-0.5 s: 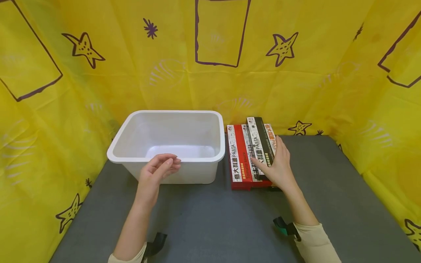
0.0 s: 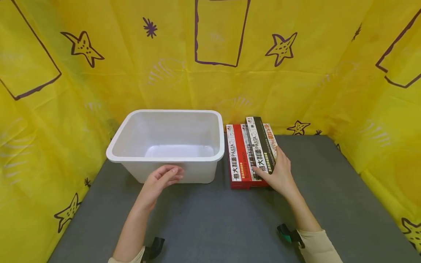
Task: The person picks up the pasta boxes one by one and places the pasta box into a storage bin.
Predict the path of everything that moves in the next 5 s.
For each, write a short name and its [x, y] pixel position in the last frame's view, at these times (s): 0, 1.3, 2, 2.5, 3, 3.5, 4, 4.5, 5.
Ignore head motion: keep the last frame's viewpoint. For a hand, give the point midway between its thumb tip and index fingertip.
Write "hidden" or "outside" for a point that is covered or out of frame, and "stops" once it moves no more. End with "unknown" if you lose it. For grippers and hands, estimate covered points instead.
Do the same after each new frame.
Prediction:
black pasta box: [261, 147] [262, 145] [267, 142] [271, 141] [271, 135] [260, 128] [237, 130] [226, 127] [219, 125]
left hand: [175, 171] [171, 163] stops
right hand: [265, 157] [266, 162] [275, 153] [284, 152] [294, 147] [289, 138] [268, 134] [256, 126] [248, 120]

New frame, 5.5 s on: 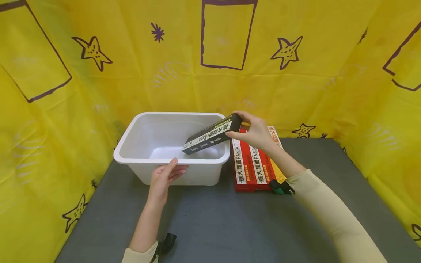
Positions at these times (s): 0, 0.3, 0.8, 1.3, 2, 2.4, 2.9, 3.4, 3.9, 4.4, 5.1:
black pasta box: [212, 135] [208, 137] [201, 138] [194, 138] [184, 148] [185, 152] stops
right hand: [228, 124] [222, 125] [217, 125] [211, 124] [206, 125] [214, 125] [234, 130] [254, 139] [273, 147] [280, 156] [282, 165]

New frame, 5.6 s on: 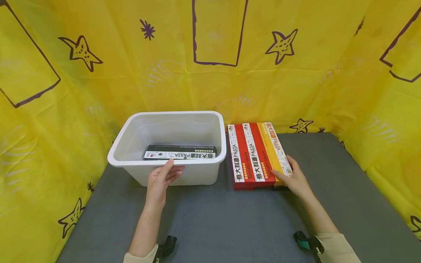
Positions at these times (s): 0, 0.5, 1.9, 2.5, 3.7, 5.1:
yellow pasta box: [274, 151] [276, 150] [274, 147] [279, 146] [273, 140] [234, 132]
right hand: [280, 163] [285, 163] [289, 166] [295, 161] [303, 152] [278, 141]

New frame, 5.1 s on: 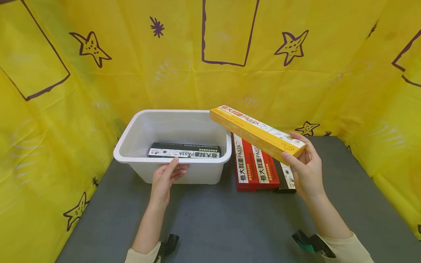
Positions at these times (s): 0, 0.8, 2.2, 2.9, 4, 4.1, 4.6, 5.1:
yellow pasta box: [257, 134] [234, 135] [214, 139] [203, 136] [189, 135] [189, 136] [184, 146] [184, 146]
right hand: [285, 143] [259, 139] [228, 132] [224, 126] [213, 126] [212, 126] [214, 127] [227, 130]

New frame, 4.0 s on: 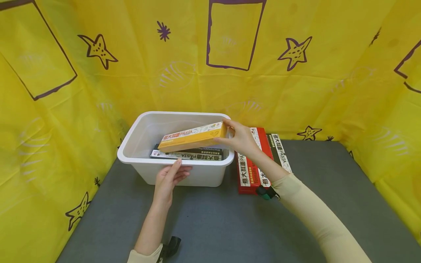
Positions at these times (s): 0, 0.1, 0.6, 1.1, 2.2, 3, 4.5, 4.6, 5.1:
yellow pasta box: [193, 137] [192, 137] [187, 147] stops
red pasta box: [264, 145] [264, 145] [264, 145] [264, 145] [264, 145] [264, 145] [272, 155] stops
right hand: [216, 129] [216, 129] [218, 129] [230, 133] [264, 154] [270, 168] [268, 176] stops

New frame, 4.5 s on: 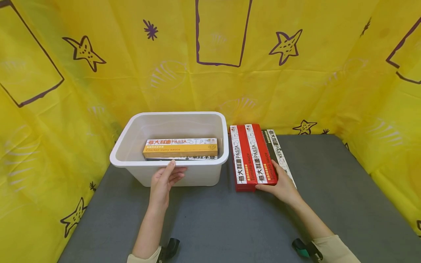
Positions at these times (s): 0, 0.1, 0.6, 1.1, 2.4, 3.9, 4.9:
red pasta box: [261, 153] [260, 153] [262, 153] [264, 152] [269, 146] [273, 140] [247, 134]
right hand: [263, 173] [263, 173] [266, 171] [270, 168] [278, 157] [293, 149] [282, 143]

